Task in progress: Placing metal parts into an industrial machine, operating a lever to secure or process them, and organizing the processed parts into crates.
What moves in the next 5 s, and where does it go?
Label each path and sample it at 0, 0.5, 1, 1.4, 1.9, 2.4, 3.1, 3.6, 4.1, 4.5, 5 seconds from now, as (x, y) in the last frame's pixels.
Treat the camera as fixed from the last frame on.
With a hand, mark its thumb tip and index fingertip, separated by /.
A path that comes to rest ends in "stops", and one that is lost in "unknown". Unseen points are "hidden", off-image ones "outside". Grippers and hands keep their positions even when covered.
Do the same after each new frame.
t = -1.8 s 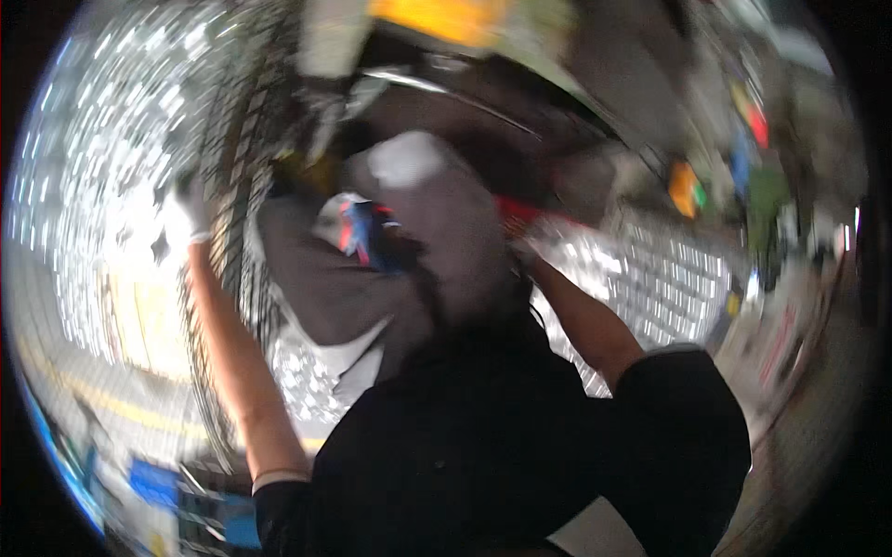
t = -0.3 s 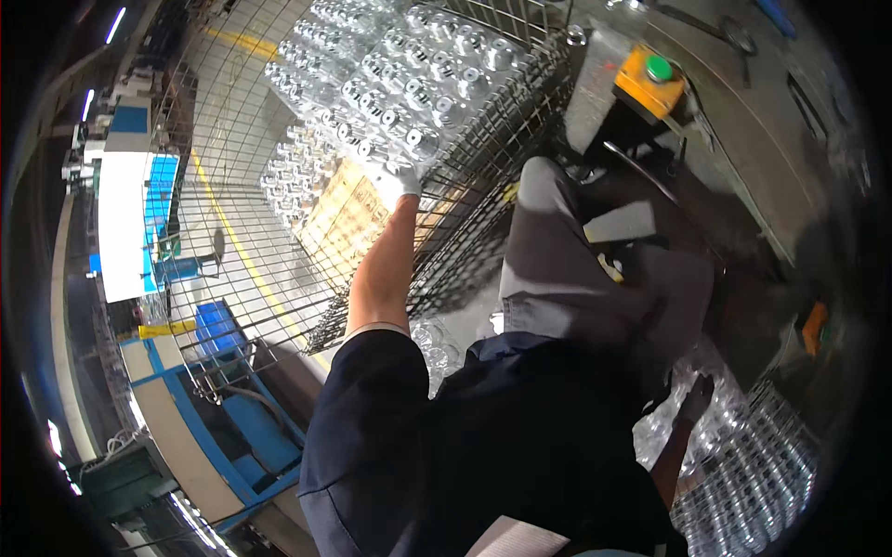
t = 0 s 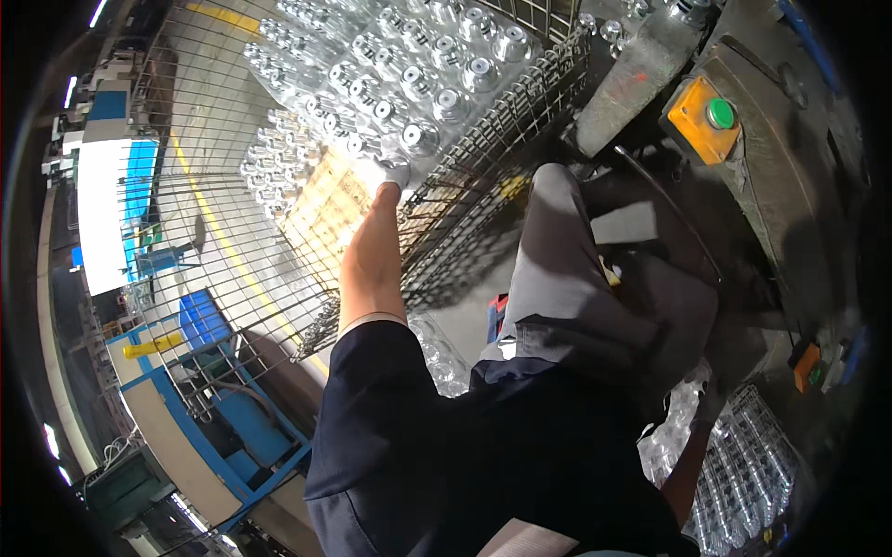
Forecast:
shiny flanged metal cup: (392, 171) (411, 158) (779, 267) (849, 277) hidden hidden hidden hidden hidden hidden hidden
left hand: (400, 168)/(384, 162) (381, 165)/(404, 149) (733, 190)/(761, 214) (833, 213)/(835, 225) unknown
right hand: (714, 375)/(718, 370) (726, 329)/(736, 318) (782, 268)/(787, 231) (838, 316)/(846, 290) (838, 350)/(845, 340) unknown

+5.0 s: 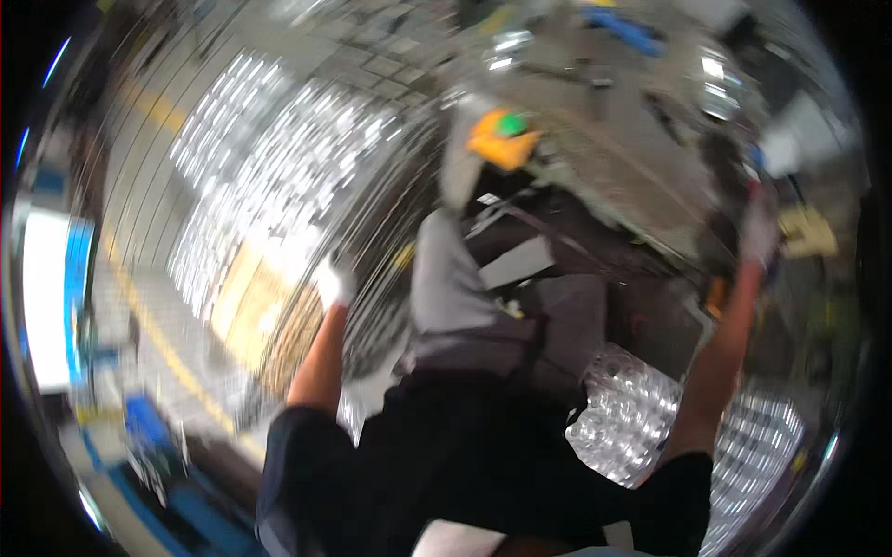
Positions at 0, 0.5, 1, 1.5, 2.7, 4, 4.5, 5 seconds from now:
shiny flanged metal cup: (719, 84) (719, 84) (685, 59) (689, 138) (612, 451) hidden hidden hidden
shiny flanged metal cup: hidden (277, 249) (271, 240) (301, 207) (609, 279) (678, 70) hidden hidden
left hand: (348, 258)/(341, 253) (300, 239)/(280, 227) (278, 236)/(261, 230) (285, 224)/(272, 201) (604, 291)/(602, 264) (670, 63)/(673, 75) (683, 35)/(689, 56) (694, 52)/(693, 75)
right hand: (747, 194)/(754, 196) (663, 84)/(680, 94) (684, 59)/(697, 96) (643, 139)/(675, 138) (591, 461)/(610, 467) (671, 338)/(688, 326) (763, 149)/(751, 144) (759, 121)/(750, 127)

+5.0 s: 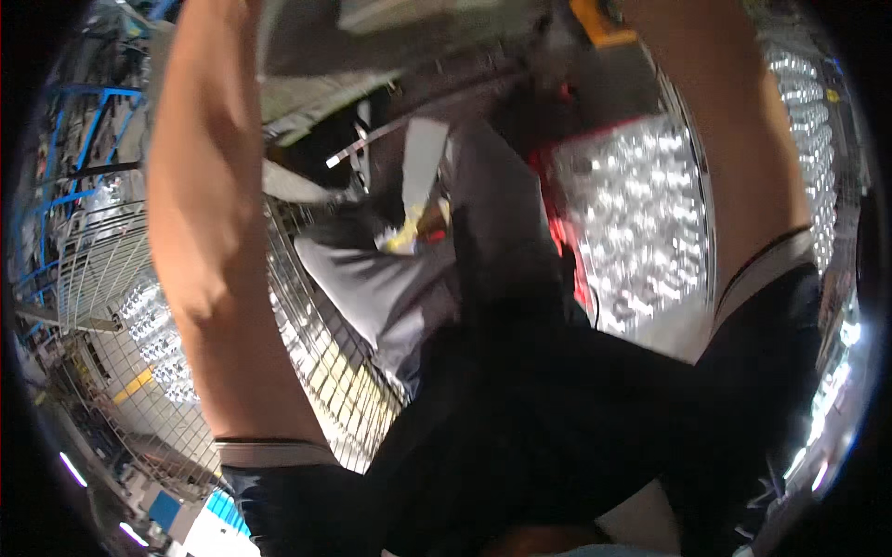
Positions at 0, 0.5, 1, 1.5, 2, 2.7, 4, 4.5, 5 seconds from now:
shiny flanged metal cup: hidden hidden outside outside outside outside (592, 54) (685, 281) (624, 227)
shiny flanged metal cup: hidden hidden hidden hidden hidden hidden (240, 314) (416, 192) (406, 177)

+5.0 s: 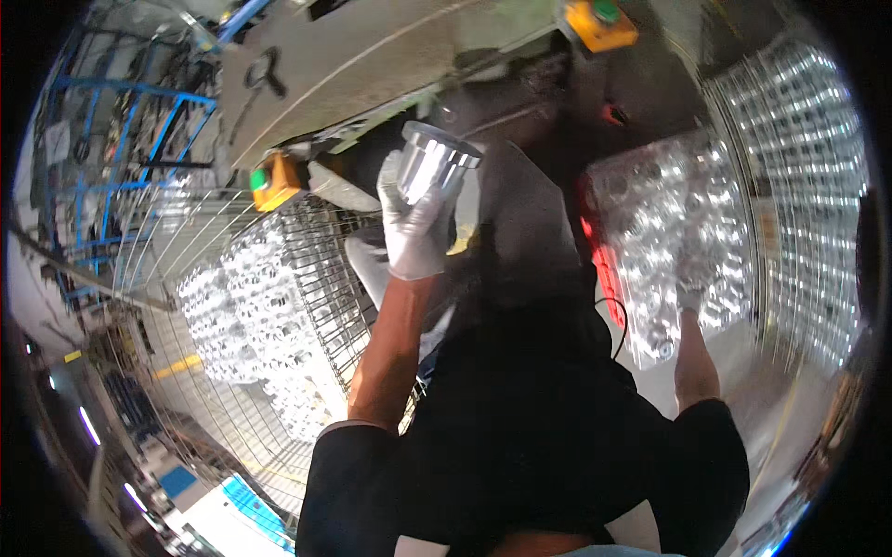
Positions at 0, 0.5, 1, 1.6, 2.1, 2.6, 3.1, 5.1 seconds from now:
shiny flanged metal cup: (435, 164) (351, 104) outside outside outside outside outside outside
left hand: (458, 185)/(426, 144) (342, 111)/(373, 77) outside outside outside (315, 99)/(289, 89) (347, 158)/(295, 144) (334, 340)/(325, 346)
right hand: (690, 293)/(710, 293) (706, 211)/(716, 198) outside outside outside outside (616, 26)/outside outside

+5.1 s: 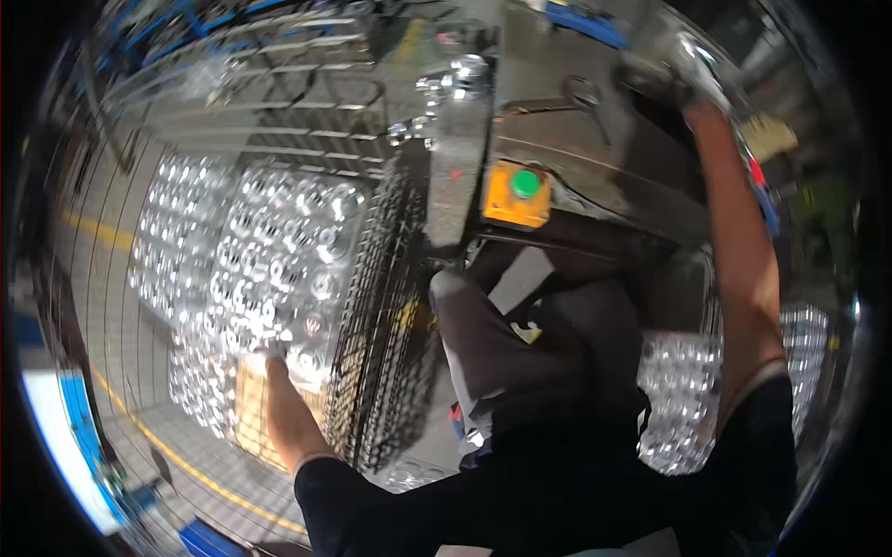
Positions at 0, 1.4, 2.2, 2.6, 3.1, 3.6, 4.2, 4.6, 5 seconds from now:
shiny flanged metal cup: (700, 63) (739, 379) (678, 410) (661, 396) hidden hidden hidden hidden hidden
shiny flanged metal cup: (276, 343) (591, 303) (697, 290) (706, 255) (711, 116) (716, 83) (716, 86) (709, 75) (707, 77)
left hand: (274, 339)/(258, 339) (540, 287)/(549, 269) (649, 276)/(644, 251) (659, 239)/(669, 218) (689, 87)/(689, 105) (704, 76)/(695, 96) (700, 78)/(685, 89) (684, 59)/(692, 80) (685, 58)/(686, 80)
right hand: (700, 59)/(689, 56) (726, 372)/(734, 371) (653, 409)/(664, 405) (660, 404)/(671, 403) (700, 327)/(713, 311) (744, 227)/(762, 208) (746, 175)/(761, 164) (749, 177)/(762, 165) (765, 146)/(755, 139)

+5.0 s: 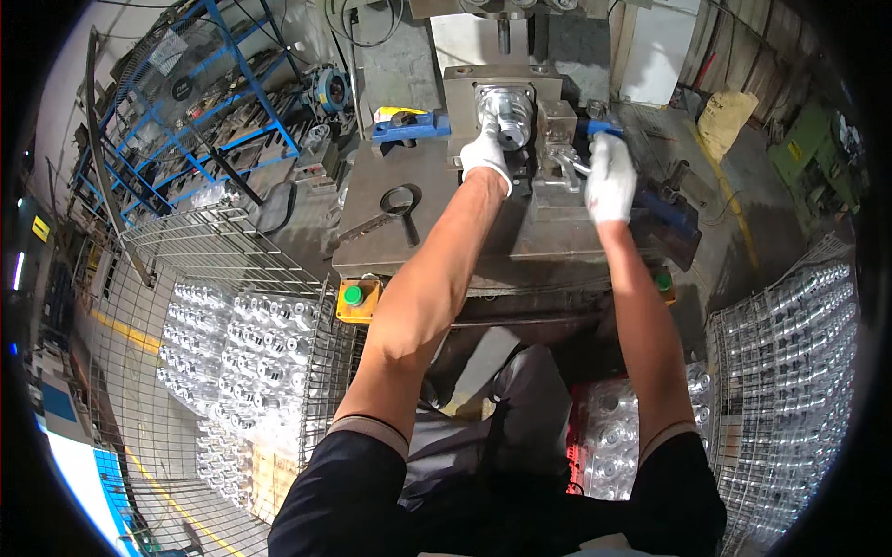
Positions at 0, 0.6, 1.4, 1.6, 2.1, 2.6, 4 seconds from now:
shiny flanged metal cup: (506, 117) (497, 117) (497, 117) (497, 117) (497, 117) (497, 117) (560, 282)
shiny flanged metal cup: hidden hidden hidden (298, 379) (298, 379) (300, 358) (330, 368)
red-handled toggle clamp lever: (599, 167) (595, 150) (595, 150) (595, 150) (609, 153) (598, 189) (598, 189)
left hand: (488, 110)/(505, 128) (418, 253)/(399, 229) (339, 362)/(314, 345) (323, 389)/(301, 380) (329, 390)/(305, 378) (307, 361)/(292, 362) (316, 387)/(321, 355)
right hand: (603, 141)/(601, 139) (631, 232)/(644, 212) (629, 290)/(650, 263) (599, 278)/(624, 250) (602, 151)/(616, 137) (567, 209)/(581, 196) (537, 290)/(575, 259)

